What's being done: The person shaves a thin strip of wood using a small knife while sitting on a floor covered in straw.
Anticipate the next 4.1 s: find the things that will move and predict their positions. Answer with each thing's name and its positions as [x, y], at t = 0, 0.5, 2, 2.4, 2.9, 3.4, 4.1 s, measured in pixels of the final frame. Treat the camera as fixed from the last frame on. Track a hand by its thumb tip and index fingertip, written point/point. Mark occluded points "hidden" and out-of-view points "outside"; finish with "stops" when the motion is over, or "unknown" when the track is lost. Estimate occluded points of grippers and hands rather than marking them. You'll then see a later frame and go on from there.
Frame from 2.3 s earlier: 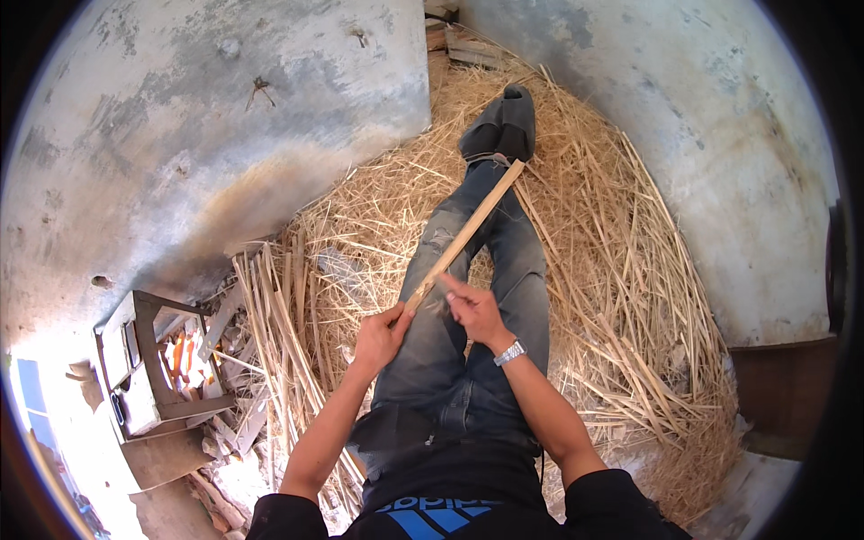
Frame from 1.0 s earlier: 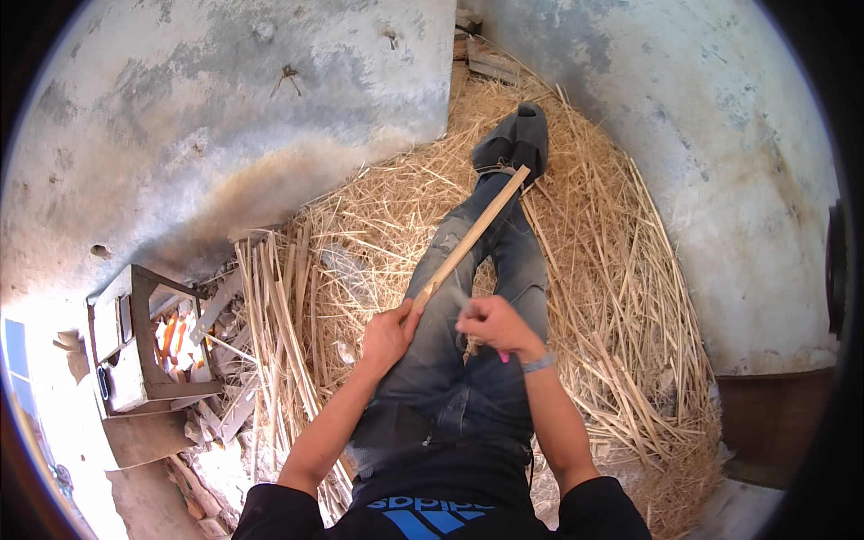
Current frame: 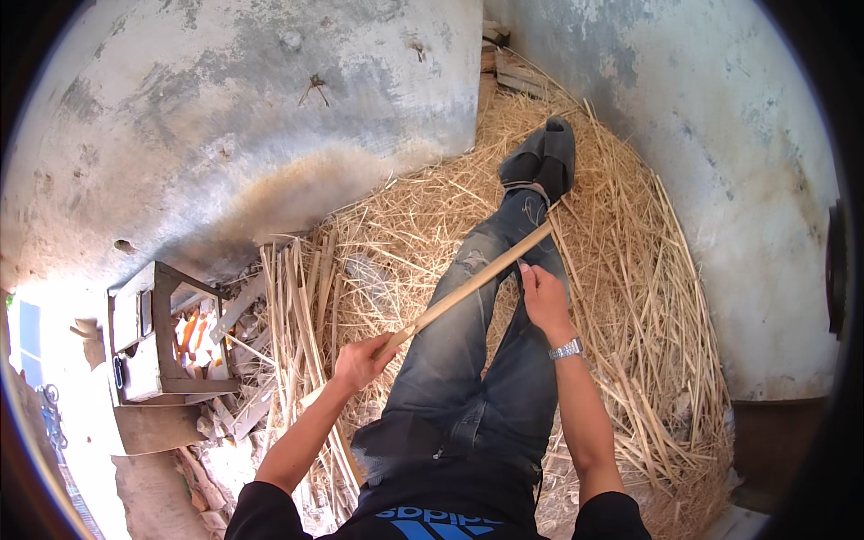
long flat wooden strip: [443, 305] [437, 310] [486, 276] [484, 282] stops
small knife with pink handle: [524, 274] [523, 269] [476, 303] [497, 314] [498, 307] [621, 323] [494, 299]
left hand: [396, 349]/[390, 334] [388, 350]/[386, 335] [443, 321]/[434, 310] [448, 323]/[439, 312] stops
right hand: [525, 267]/[531, 284] [521, 263]/[524, 275] [465, 299]/[470, 310] [491, 295]/[491, 317] [477, 298]/[484, 301] [641, 293]/[636, 290] [494, 304]/[501, 316]

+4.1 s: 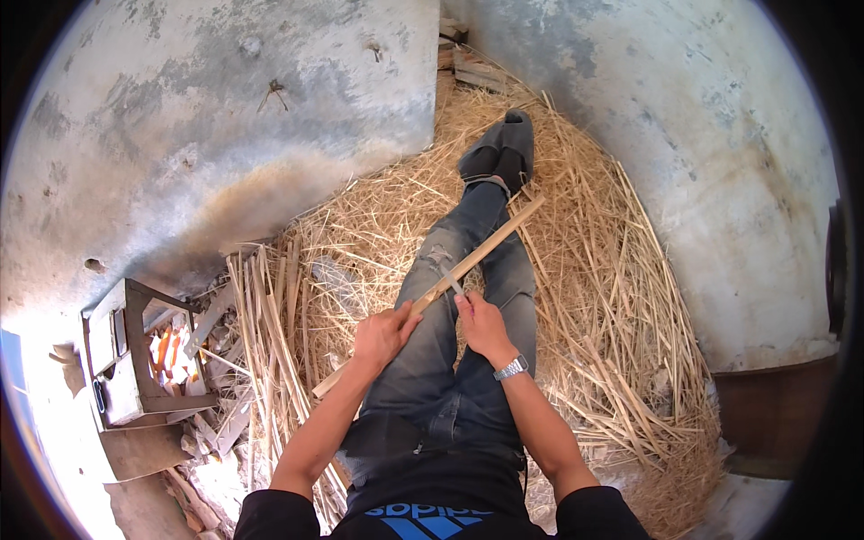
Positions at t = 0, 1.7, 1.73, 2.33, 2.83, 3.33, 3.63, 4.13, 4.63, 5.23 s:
long flat wooden strip: [451, 277] [430, 322] [427, 324] [395, 307] [425, 289] [435, 303] [438, 292] [439, 282] [433, 288] [439, 281]
small knife with pink handle: [459, 292] [538, 264] [552, 264] [609, 237] [566, 224] [476, 265] [429, 305] [458, 322] [491, 290] [469, 278]
left hand: [419, 318]/[409, 304] [390, 358]/[378, 349] [383, 360]/[372, 351] [345, 358]/[338, 350] [376, 339]/[368, 329] [392, 340]/[383, 335] [397, 335]/[384, 337] [402, 332]/[390, 327] [402, 328]/[389, 330] [408, 319]/[395, 326]
right hand: [458, 297]/[467, 308] [541, 260]/[554, 277] [550, 260]/[563, 276] [609, 232]/[611, 252] [571, 223]/[573, 208] [479, 272]/[474, 253] [432, 312]/[426, 289] [460, 317]/[448, 306] [469, 296]/[470, 301] [453, 276]/[455, 282]

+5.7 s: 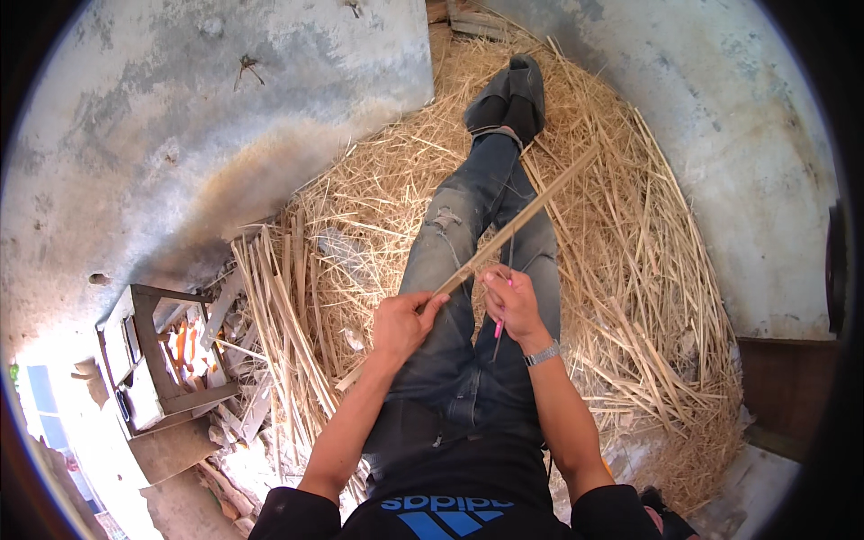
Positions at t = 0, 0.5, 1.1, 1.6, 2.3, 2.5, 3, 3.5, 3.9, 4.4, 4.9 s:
long flat wooden strip: [481, 256] [413, 194] [456, 252] [443, 265] [447, 264] [442, 266] stops
small knife with pink handle: [506, 290] [480, 356] [571, 235] [497, 211] [498, 216] [448, 275] [440, 281] [467, 266] [471, 254] [464, 260] [459, 264]
left hand: [444, 297]/[434, 300] [396, 241]/[388, 253] [418, 299]/[400, 304] [407, 305]/[392, 313] [410, 304]/[397, 309] [405, 305]/[394, 310] [406, 305]/[397, 310] [409, 304]/[398, 310] [404, 306]/[394, 309] stops
right hand: [486, 274]/[479, 282] [462, 343]/[454, 356] [569, 240]/[569, 225] [502, 217]/[499, 197] [503, 227]/[499, 211] [452, 282]/[439, 262] [443, 288]/[437, 273] [469, 269]/[484, 275] [475, 256]/[491, 263] [472, 258]/[489, 263] [460, 266]/[478, 274]

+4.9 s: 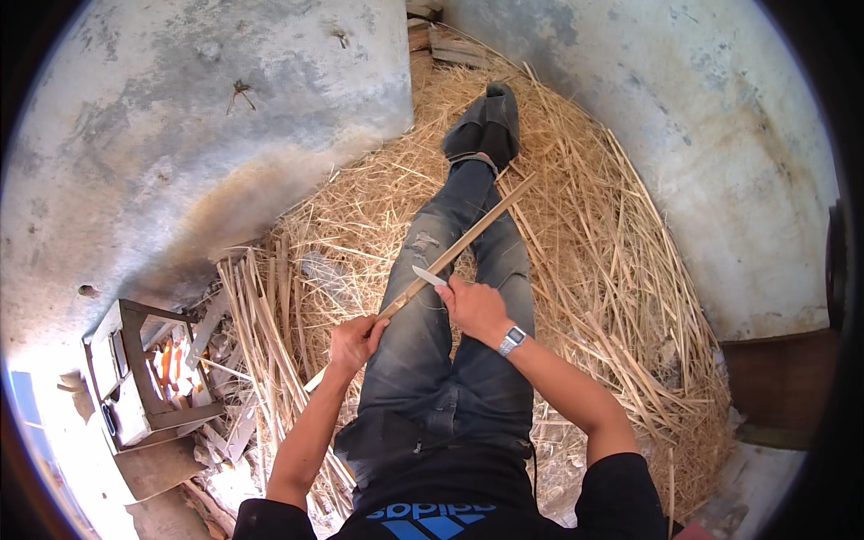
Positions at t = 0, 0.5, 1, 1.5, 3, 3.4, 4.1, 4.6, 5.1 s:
small knife with pink handle: [440, 283] [578, 199] [512, 239] [552, 209] [444, 274] [432, 291] [556, 246] [449, 254] [431, 275]
left hand: [386, 321]/[379, 323] [393, 321]/[385, 322] [392, 321]/[385, 321] [389, 322]/[381, 321] [399, 322]/[389, 319] [399, 320]/[391, 318] [397, 313]/[390, 314] [400, 312]/[385, 315] [405, 311]/[391, 314]
right hand: [442, 286]/[459, 293] [575, 201]/[571, 217] [486, 234]/[487, 226] [545, 212]/[536, 213] [423, 282]/[435, 293] [415, 303]/[431, 308] [550, 249]/[558, 229] [453, 260]/[451, 238] [437, 286]/[430, 263]

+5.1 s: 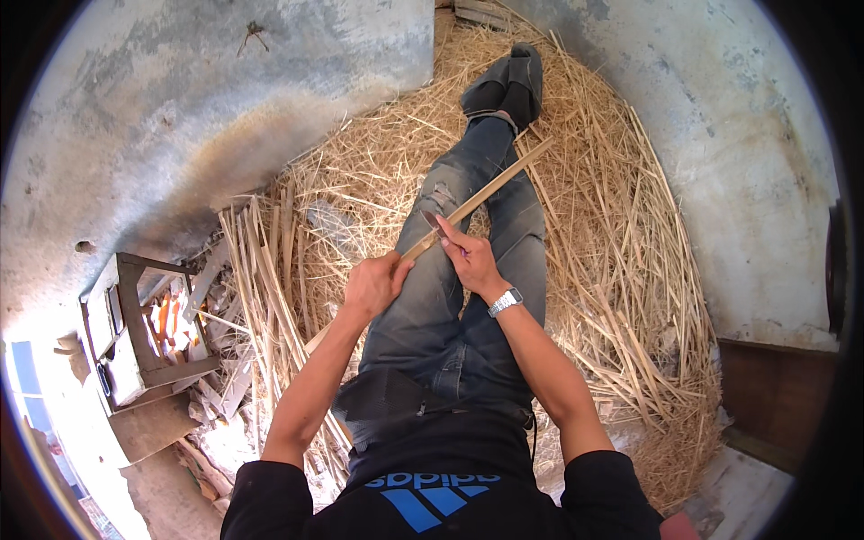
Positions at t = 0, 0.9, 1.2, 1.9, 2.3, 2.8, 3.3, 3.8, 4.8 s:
long flat wooden strip: [443, 227] [447, 225] [447, 220] [442, 220] [428, 240] [370, 287] [385, 283] [421, 261] [355, 314]
small knife with pink handle: [440, 229] [456, 231] [453, 253] [497, 219] [446, 239] [433, 227] [550, 178] [439, 259] [570, 192]
left hand: [411, 266]/[396, 268] [414, 263]/[401, 266] [414, 254]/[400, 258] [409, 258]/[395, 262] [392, 280]/[379, 283] [322, 341]/[312, 338] [340, 340]/[333, 334] [388, 297]/[380, 293] [306, 373]/[302, 369]
right hand: [446, 241]/[440, 217] [435, 231]/[450, 241] [429, 260]/[439, 266] [503, 219]/[495, 239] [438, 234]/[454, 259] [435, 228]/[452, 251] [549, 171]/[540, 206] [434, 258]/[456, 283] [563, 187]/[556, 222]

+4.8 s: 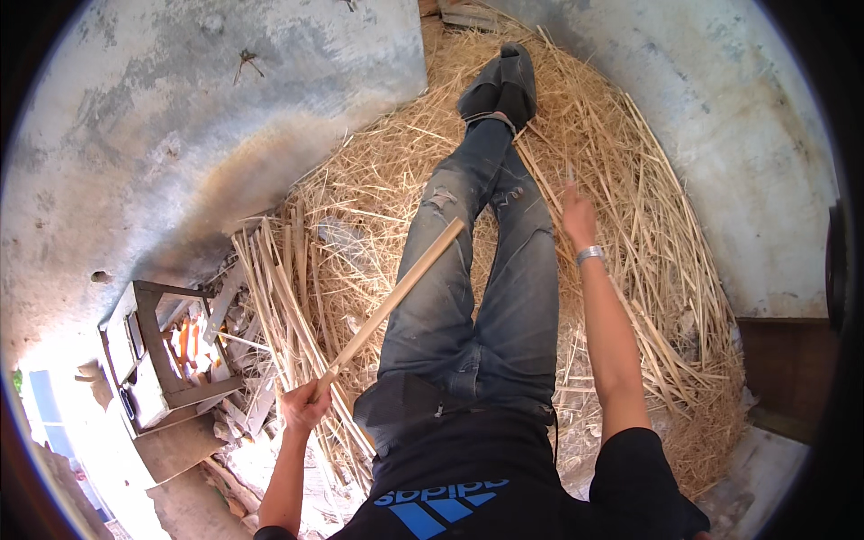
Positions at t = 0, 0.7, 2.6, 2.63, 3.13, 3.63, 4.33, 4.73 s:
long flat wooden strip: [371, 324] [404, 300] [409, 278] [412, 275] [445, 252] [431, 267] [453, 254] [451, 257]
small knife with pink handle: [572, 185] [521, 193] [477, 220] [466, 226] [448, 264] [474, 216] [488, 233] [460, 260]
left hand: [327, 385]/[323, 381] [358, 357]/[353, 351] [367, 329]/[359, 330] [371, 324]/[363, 325] [409, 293]/[399, 288] [399, 307]/[387, 309] [416, 294]/[402, 298] [416, 295]/[403, 300]
right hand: [564, 181]/[562, 216] [512, 194]/[516, 193] [480, 224]/[477, 204] [471, 232]/[466, 213] [456, 262]/[448, 243] [480, 223]/[472, 200] [474, 242]/[472, 224] [441, 270]/[458, 277]

